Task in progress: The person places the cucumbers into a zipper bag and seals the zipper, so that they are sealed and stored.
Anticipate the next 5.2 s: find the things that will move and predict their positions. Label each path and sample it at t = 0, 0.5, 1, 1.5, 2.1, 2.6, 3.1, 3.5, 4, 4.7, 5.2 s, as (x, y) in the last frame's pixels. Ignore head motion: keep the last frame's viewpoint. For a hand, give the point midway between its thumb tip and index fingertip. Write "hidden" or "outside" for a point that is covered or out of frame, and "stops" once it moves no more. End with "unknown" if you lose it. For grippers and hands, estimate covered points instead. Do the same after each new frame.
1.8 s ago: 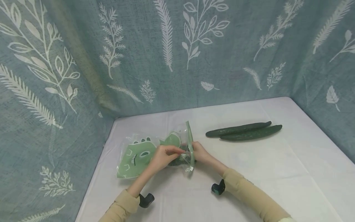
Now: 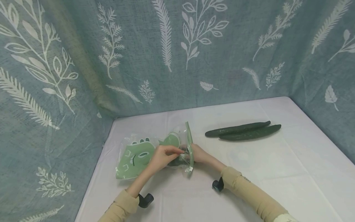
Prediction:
right hand: (173, 150) (177, 148) (180, 146) (185, 144) (190, 144) (195, 143) (201, 142) (208, 140) (224, 133) (251, 127) (256, 129)

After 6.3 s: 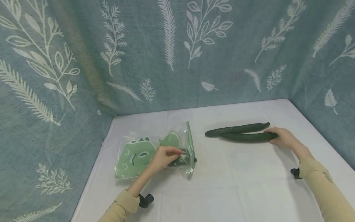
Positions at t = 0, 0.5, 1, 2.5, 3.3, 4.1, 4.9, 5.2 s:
dark green cucumber: (250, 138) (251, 138) (252, 140) (233, 137) (220, 141) (207, 143) (192, 143) (190, 143)
right hand: (257, 136) (258, 136) (258, 138) (242, 135) (230, 137) (216, 138) (202, 138) (201, 139)

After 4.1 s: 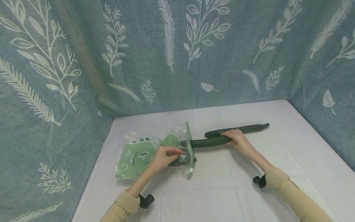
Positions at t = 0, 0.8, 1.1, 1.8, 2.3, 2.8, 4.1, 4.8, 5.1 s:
dark green cucumber: (207, 142) (192, 142) (190, 143) (181, 145) (174, 145) (169, 144) stops
right hand: (215, 138) (202, 138) (201, 139) (191, 140) (184, 141) (181, 141) (169, 138) (172, 139) (175, 138)

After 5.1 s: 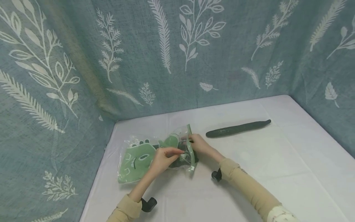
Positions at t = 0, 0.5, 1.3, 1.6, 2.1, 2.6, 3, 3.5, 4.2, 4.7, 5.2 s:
right hand: (176, 140) (181, 138) (191, 134) (199, 131) (219, 122) (237, 118) (248, 118) (248, 123) stops

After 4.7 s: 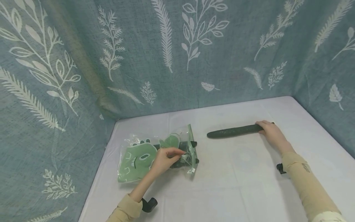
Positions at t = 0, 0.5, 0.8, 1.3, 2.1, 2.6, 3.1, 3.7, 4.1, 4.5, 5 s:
long dark green cucumber: (240, 131) (239, 131) (239, 130) (238, 128) (226, 131) (213, 132) (199, 133) (192, 135) (194, 136) (185, 139) (168, 142)
right hand: (248, 127) (249, 126) (249, 126) (248, 125) (238, 126) (225, 127) (211, 129) (204, 130) (205, 131) (197, 133) (181, 136)

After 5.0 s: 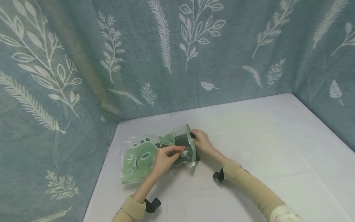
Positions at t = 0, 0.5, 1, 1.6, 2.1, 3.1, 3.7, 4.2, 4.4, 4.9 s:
long dark green cucumber: (169, 141) (162, 141) stops
left hand: (176, 150) (176, 150) (176, 151) (175, 152) (176, 155) (192, 173) (180, 160) (170, 153) (170, 154) (158, 149)
right hand: (182, 135) (174, 134) (173, 135) (177, 136) (183, 131) (179, 127) (182, 128) (185, 133) stops

